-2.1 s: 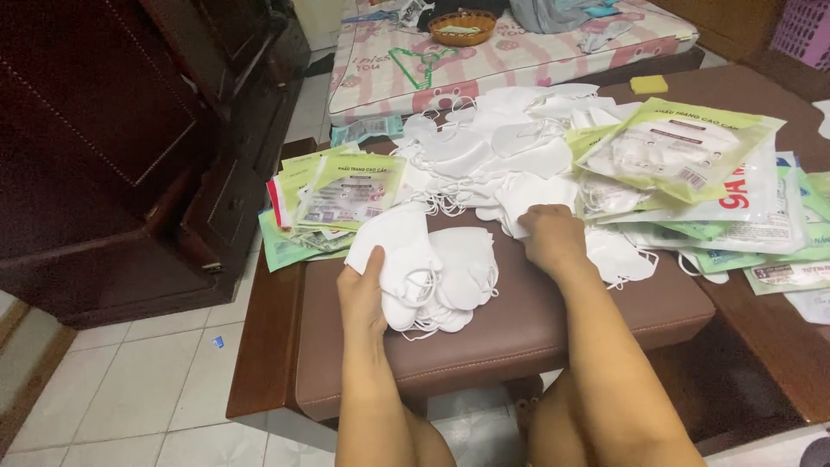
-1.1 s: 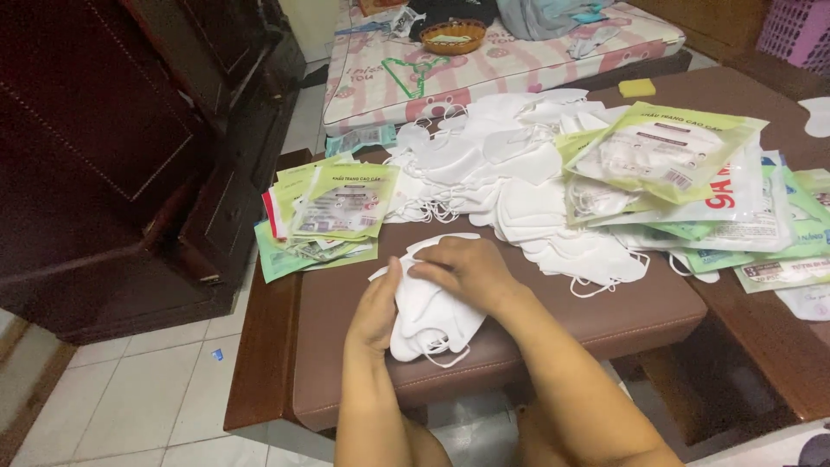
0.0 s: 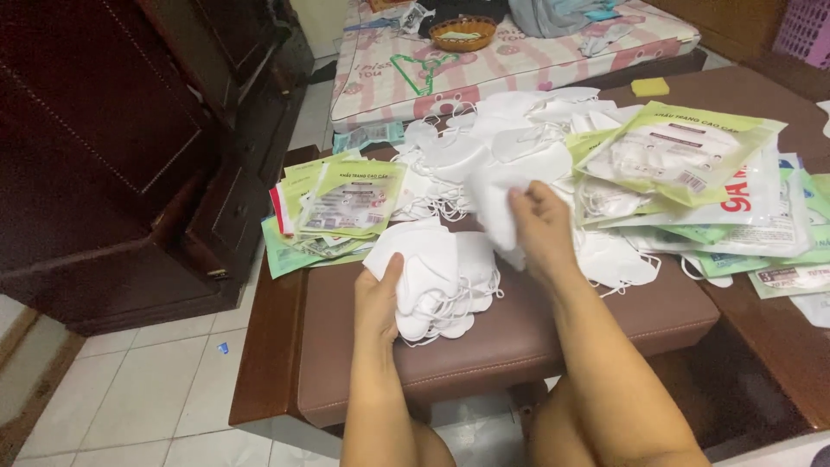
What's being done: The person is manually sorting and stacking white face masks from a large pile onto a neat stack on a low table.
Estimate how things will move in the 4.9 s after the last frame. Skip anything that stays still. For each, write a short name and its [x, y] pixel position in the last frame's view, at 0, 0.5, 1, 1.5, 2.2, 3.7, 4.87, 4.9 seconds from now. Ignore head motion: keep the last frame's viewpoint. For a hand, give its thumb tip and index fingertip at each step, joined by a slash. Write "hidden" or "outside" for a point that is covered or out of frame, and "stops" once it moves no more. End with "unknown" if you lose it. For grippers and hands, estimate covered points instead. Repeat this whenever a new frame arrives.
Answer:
stack of white face masks: [418, 270] [415, 281] [402, 265] [402, 263] [406, 277] [415, 264] [410, 257] [409, 257]
white face mask: [498, 205] [418, 249] hidden hidden hidden hidden hidden hidden
white face mask: hidden hidden [477, 258] [463, 263] [424, 258] hidden hidden hidden
left hand: [398, 257]/[397, 255] [369, 248]/[386, 250] [383, 253]/[379, 253] [381, 254]/[380, 252] [370, 245]/[387, 247] [395, 253]/[387, 250] [388, 247]/[394, 242] [389, 245]/[397, 239]
right hand: [516, 194]/[511, 189] [452, 229]/[448, 226] [480, 243]/[493, 215] [463, 276]/[469, 235] [449, 242]/[438, 241] [537, 208]/[533, 202] [535, 254]/[512, 227] [534, 251]/[513, 227]

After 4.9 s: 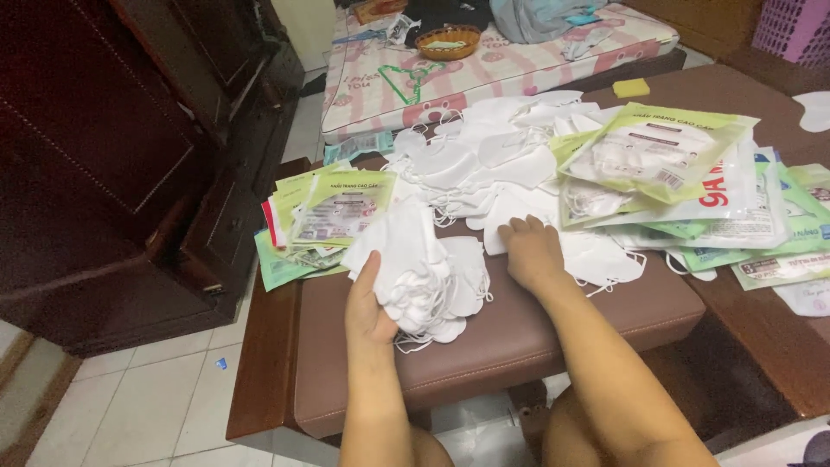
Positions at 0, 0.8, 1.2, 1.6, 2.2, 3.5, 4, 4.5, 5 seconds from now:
stack of white face masks: [399, 263] [441, 270] [443, 256] [444, 251] [450, 255] [444, 266] [446, 267] [442, 271] [436, 275]
white face mask: [511, 218] [433, 241] hidden hidden hidden hidden hidden hidden hidden
white face mask: hidden [524, 213] [522, 217] [520, 214] [517, 215] [458, 251] [457, 258] [452, 260] [437, 265]
left hand: [379, 252]/[388, 247] [426, 247]/[419, 244] [422, 238]/[415, 237] [428, 232]/[420, 234] [429, 233]/[424, 236] [439, 234]/[414, 230] [440, 232]/[438, 236] [433, 245]/[395, 230] [380, 234]/[421, 235]
right hand: [524, 254]/[502, 231] [465, 233]/[461, 232] [537, 225]/[531, 222] [542, 193]/[540, 186] [531, 236]/[527, 229] [470, 219]/[468, 208] [463, 217]/[471, 213] [456, 225]/[463, 221] [449, 230]/[457, 223]

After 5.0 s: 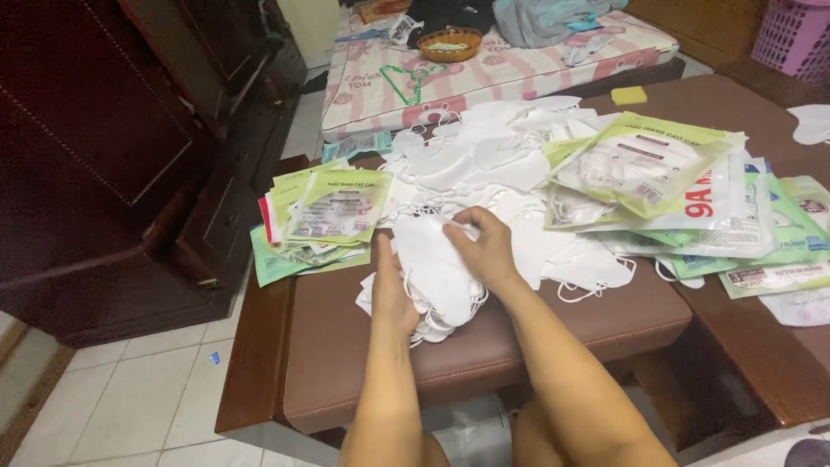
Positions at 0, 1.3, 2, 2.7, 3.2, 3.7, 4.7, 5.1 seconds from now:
stack of white face masks: [432, 275] [370, 262] [338, 258] [336, 261] [336, 262] [346, 262] [340, 263] [339, 262]
white face mask: hidden [531, 243] [516, 258] [528, 254] stops
white face mask: hidden hidden [412, 295] [404, 293] [417, 289] [423, 223] hidden hidden
white face mask: hidden hidden hidden hidden hidden [419, 295] [406, 296] [417, 225]
left hand: [377, 232]/[418, 234] [342, 255]/[341, 254] [308, 262]/[306, 260] [309, 262]/[305, 262] [309, 262]/[306, 261] [322, 258]/[315, 259] [308, 265]/[307, 265] [313, 259]/[309, 261]
right hand: [446, 231]/[454, 224] [453, 267]/[455, 244] [513, 244]/[515, 227] [400, 311]/[402, 293] [426, 280]/[425, 283] [458, 214]/[450, 213] [407, 304]/[404, 294] [444, 224]/[440, 218]

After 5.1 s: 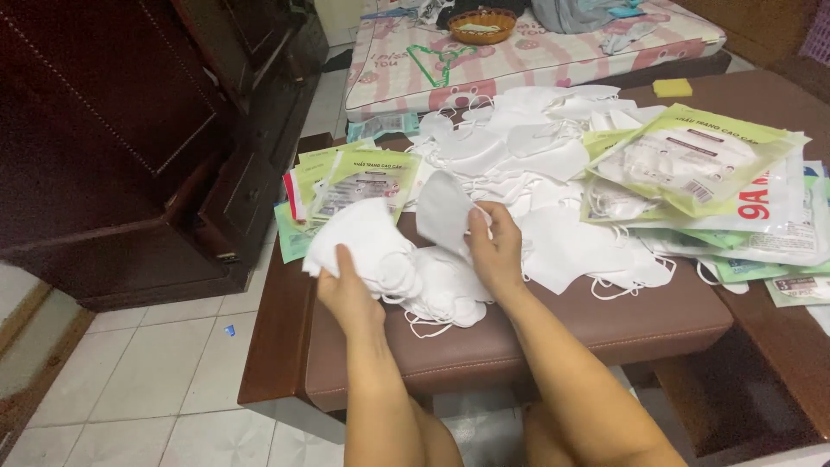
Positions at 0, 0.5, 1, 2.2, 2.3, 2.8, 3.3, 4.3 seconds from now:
stack of white face masks: [363, 246] [385, 253] [367, 249] [356, 250] [357, 250] [351, 250] [391, 253] [388, 255]
white face mask: [446, 213] [389, 240] hidden hidden hidden hidden hidden hidden
white face mask: hidden hidden hidden [427, 274] [421, 279] [424, 275] [402, 238] hidden
left hand: [338, 242]/[333, 243] [375, 241]/[368, 241] [337, 244]/[334, 246] [327, 245]/[321, 246] [328, 248]/[321, 249] [320, 248]/[312, 250] [373, 239]/[366, 239] [366, 245]/[351, 244]
right hand: [473, 213]/[468, 206] [414, 266]/[407, 256] [427, 300]/[429, 288] [405, 307]/[408, 276] [405, 325]/[404, 283] [425, 259]/[423, 259] [413, 265]/[404, 256] [485, 255]/[484, 237]

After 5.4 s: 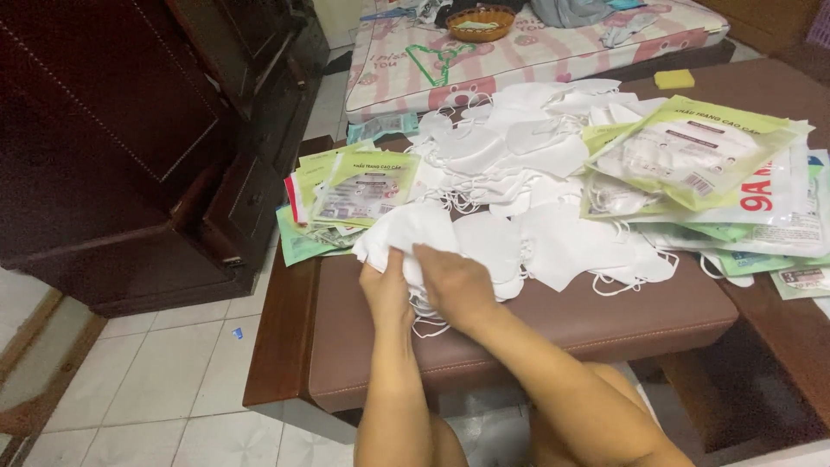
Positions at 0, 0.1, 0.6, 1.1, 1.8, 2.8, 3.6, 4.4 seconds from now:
stack of white face masks: [402, 250] [402, 250] [397, 251] [404, 258] [416, 261] [424, 256] [434, 257] [438, 260]
white face mask: [488, 241] [488, 241] [488, 241] [475, 240] [492, 202] [437, 234] hidden hidden
left hand: [403, 247]/[387, 241] [403, 256]/[391, 241] [390, 243]/[382, 240] [381, 246]/[375, 244] [402, 242]/[391, 241] [400, 240]/[405, 235] [429, 246]/[422, 239] [431, 246]/[427, 239]
right hand: [428, 267]/[417, 250] [419, 272]/[408, 255] [411, 276]/[412, 260] [483, 261]/[482, 249] [519, 206]/[518, 201] [424, 273]/[433, 252] [441, 250]/[448, 249] [443, 252]/[445, 246]

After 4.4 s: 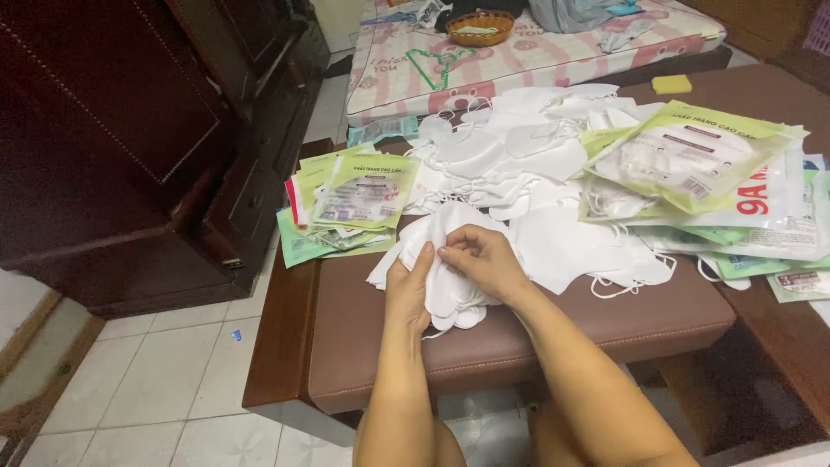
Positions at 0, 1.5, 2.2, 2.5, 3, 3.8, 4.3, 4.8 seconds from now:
stack of white face masks: [438, 262] [346, 259] [355, 257] [356, 256] [362, 254] [412, 265] [427, 270] [432, 265]
white face mask: hidden [414, 260] [414, 260] [416, 273] [420, 270] [452, 212] [429, 239] [429, 233]
left hand: [432, 248]/[428, 241] [370, 239]/[377, 235] [359, 243]/[367, 236] [354, 246]/[362, 238] [352, 249]/[355, 243] [409, 249]/[342, 218] [427, 248]/[362, 216] [412, 253]/[408, 247]
right hand: [443, 254]/[446, 248] [472, 229]/[476, 215] [431, 277]/[410, 257] [441, 298]/[429, 270] [438, 273]/[437, 242] [492, 209]/[489, 190] [438, 244]/[462, 212] [444, 235]/[469, 198]

